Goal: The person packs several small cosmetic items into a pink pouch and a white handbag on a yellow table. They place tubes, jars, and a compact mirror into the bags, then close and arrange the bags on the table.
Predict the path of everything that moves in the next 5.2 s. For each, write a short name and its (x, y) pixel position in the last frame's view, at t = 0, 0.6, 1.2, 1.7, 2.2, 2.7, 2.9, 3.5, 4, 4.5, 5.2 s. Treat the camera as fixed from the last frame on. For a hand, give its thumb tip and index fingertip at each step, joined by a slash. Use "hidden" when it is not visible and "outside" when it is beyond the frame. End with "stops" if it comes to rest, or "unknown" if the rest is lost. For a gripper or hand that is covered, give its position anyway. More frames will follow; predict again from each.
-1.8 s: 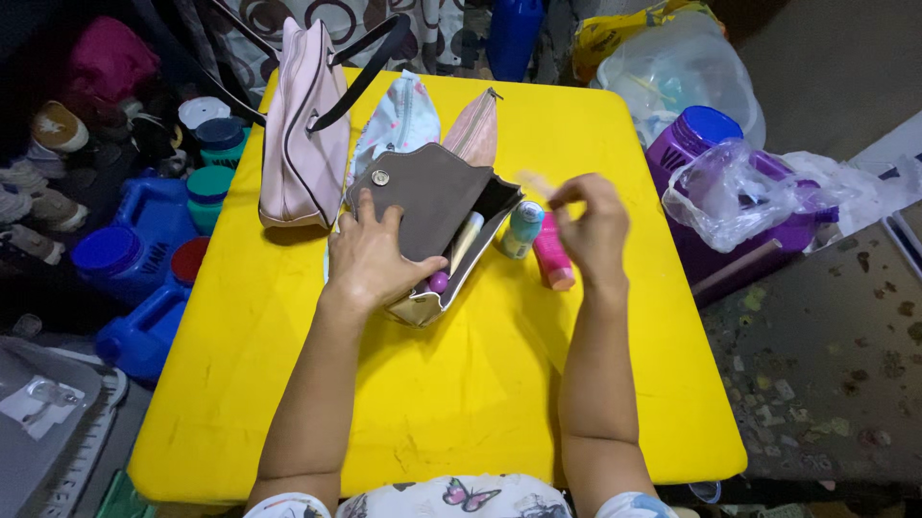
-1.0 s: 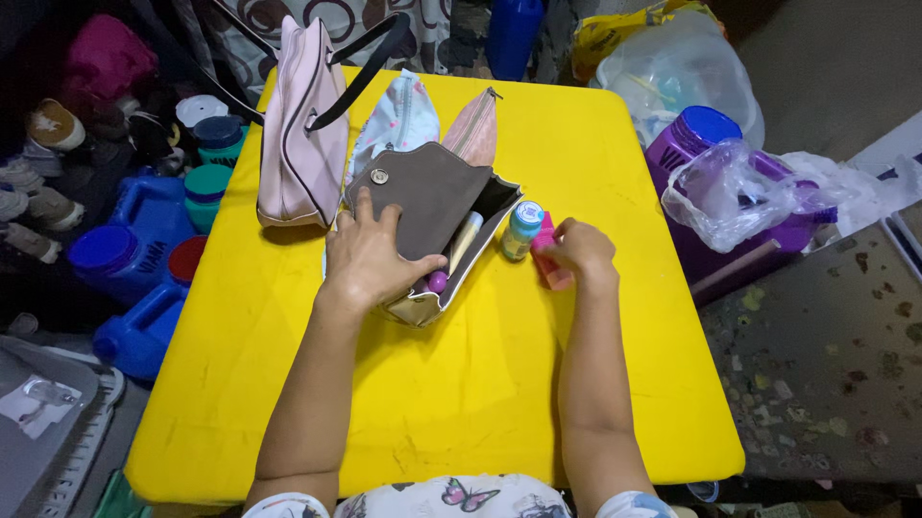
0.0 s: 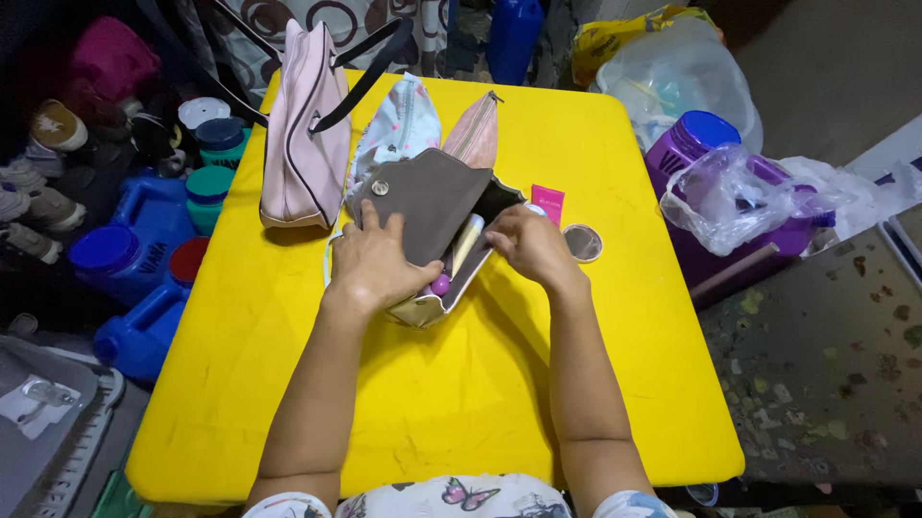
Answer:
cream handbag with brown lining: (429, 230) (421, 238) (398, 262) (398, 252) (408, 248) stops
small clear bottle with pink cap: (439, 285) (439, 285) (439, 285) (439, 285) hidden hidden hidden (463, 237) (576, 241) (565, 253) (559, 288)
left hand: (437, 274)/(393, 215) (419, 272)/(386, 215) (423, 244)/(400, 219) (354, 206)/(321, 169) (369, 204)/(349, 176) (373, 201)/(365, 182) (366, 199)/(359, 184) (363, 198)/(353, 180) stops
right hand: (489, 238)/(493, 230) (481, 252)/(487, 250) (459, 255)/(462, 253) (465, 240)/(470, 244) (473, 265)/(461, 256) (453, 299)/(452, 294) (454, 296)/(452, 289) (473, 240)/(473, 223) (585, 225)/(595, 211) (574, 228)/(585, 212) (451, 306)/(446, 301)

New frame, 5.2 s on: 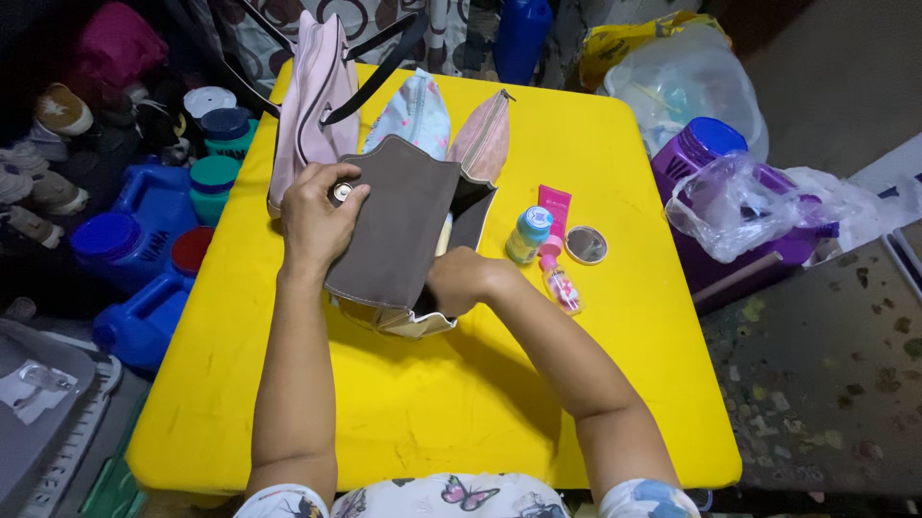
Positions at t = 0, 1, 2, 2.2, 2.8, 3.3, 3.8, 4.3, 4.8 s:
small pale pink jar: hidden hidden (580, 235) (581, 248) (577, 257) (590, 269) stops
right hand: (452, 302)/(446, 297) (429, 298)/(409, 283) (575, 249)/(588, 219) (577, 264)/(590, 237) (575, 269)/(584, 247) (594, 250)/(595, 224) (451, 282)/(450, 274) (440, 292)/(452, 278) (461, 293)/(460, 285)

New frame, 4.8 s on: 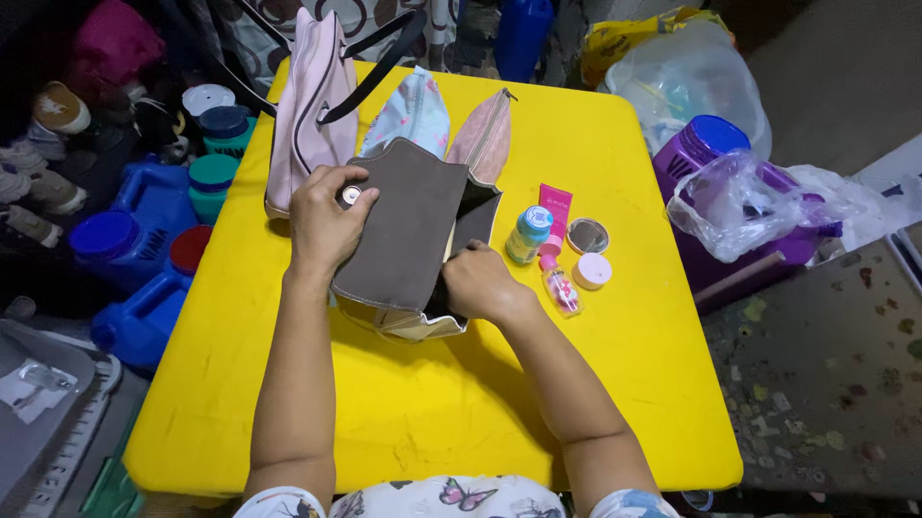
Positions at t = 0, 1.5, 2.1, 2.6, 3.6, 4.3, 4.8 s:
beige cosmetic tube: hidden hidden hidden hidden hidden (457, 231) (505, 203)
right hand: (461, 294)/(460, 285) (450, 294)/(432, 270) (443, 275)/(430, 256) (445, 284)/(422, 256) (459, 267)/(450, 263) (481, 233)/(470, 221) (553, 201)/(553, 195)

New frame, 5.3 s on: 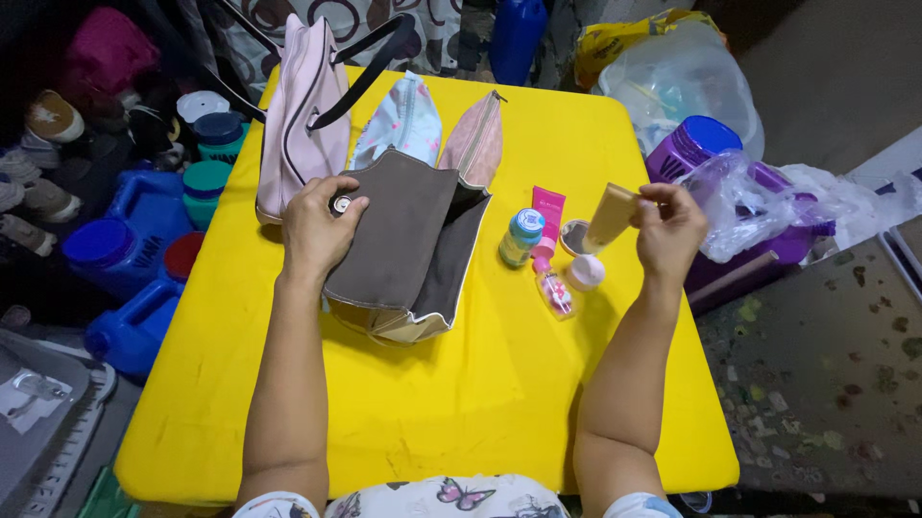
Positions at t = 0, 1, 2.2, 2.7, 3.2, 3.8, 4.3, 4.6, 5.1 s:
beige cosmetic tube: (611, 217) (575, 236) stops
small blue powder bottle: (521, 236) (521, 236) (521, 236) (518, 237) (526, 215) (491, 191) (478, 196) (467, 206) (451, 215)
left hand: (365, 201)/(352, 185) (368, 212)/(351, 175) (349, 201)/(343, 168) (350, 204)/(342, 174) stops
right hand: (645, 200)/(644, 191) (603, 215)/(607, 204) (474, 260)/(465, 236) (535, 222)/(541, 198) (529, 221)/(546, 188) (509, 204)/(536, 191) (483, 203)/(515, 190) (474, 198)/(502, 188) (459, 222)/(469, 207)

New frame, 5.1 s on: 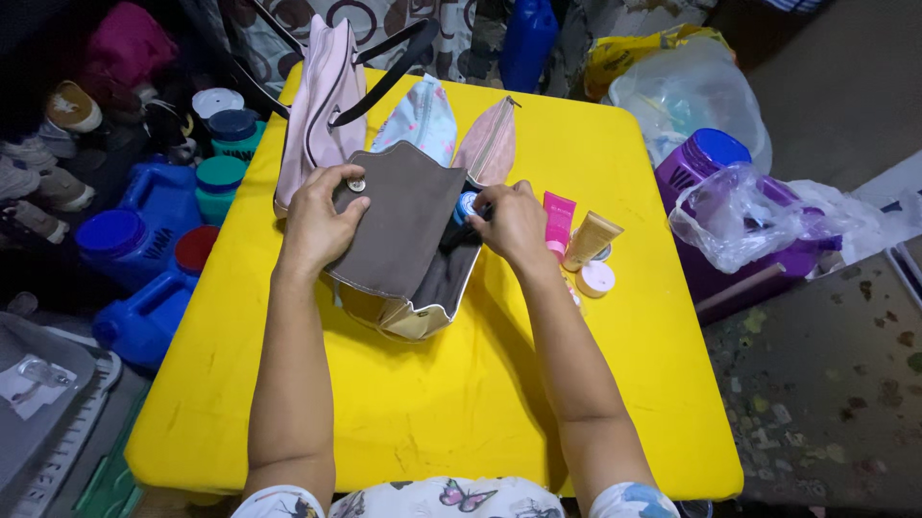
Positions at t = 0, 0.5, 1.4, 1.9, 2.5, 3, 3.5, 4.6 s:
small clear bottle with pink cap: (573, 295) (573, 295) (573, 295) (573, 295) (573, 295) (573, 295) (563, 293) (460, 235)
beige cosmetic tube: (591, 240) (591, 240) (589, 238) (606, 194) (537, 220) stops
right hand: (470, 220)/(480, 206) (511, 217)/(516, 201) (609, 228)/(635, 214) (637, 196)/(643, 192) (554, 207)/(556, 200) (564, 239)/(574, 236) (553, 282)/(558, 272) (465, 228)/(481, 217)

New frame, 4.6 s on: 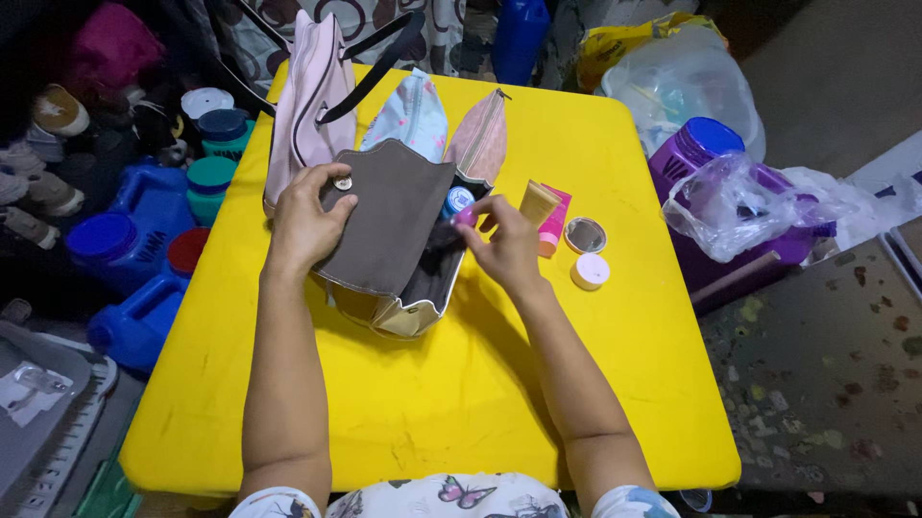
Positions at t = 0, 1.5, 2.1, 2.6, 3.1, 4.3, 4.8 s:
hot pink cosmetic tube: (553, 222) (553, 222) (553, 222) (553, 222) (552, 217) (570, 231) (544, 244)
right hand: (458, 226)/(473, 214) (517, 205)/(518, 198) (562, 219)/(558, 211) (557, 240)/(564, 229) (541, 236)/(546, 225) (596, 207)/(607, 204) (578, 210)/(582, 209)

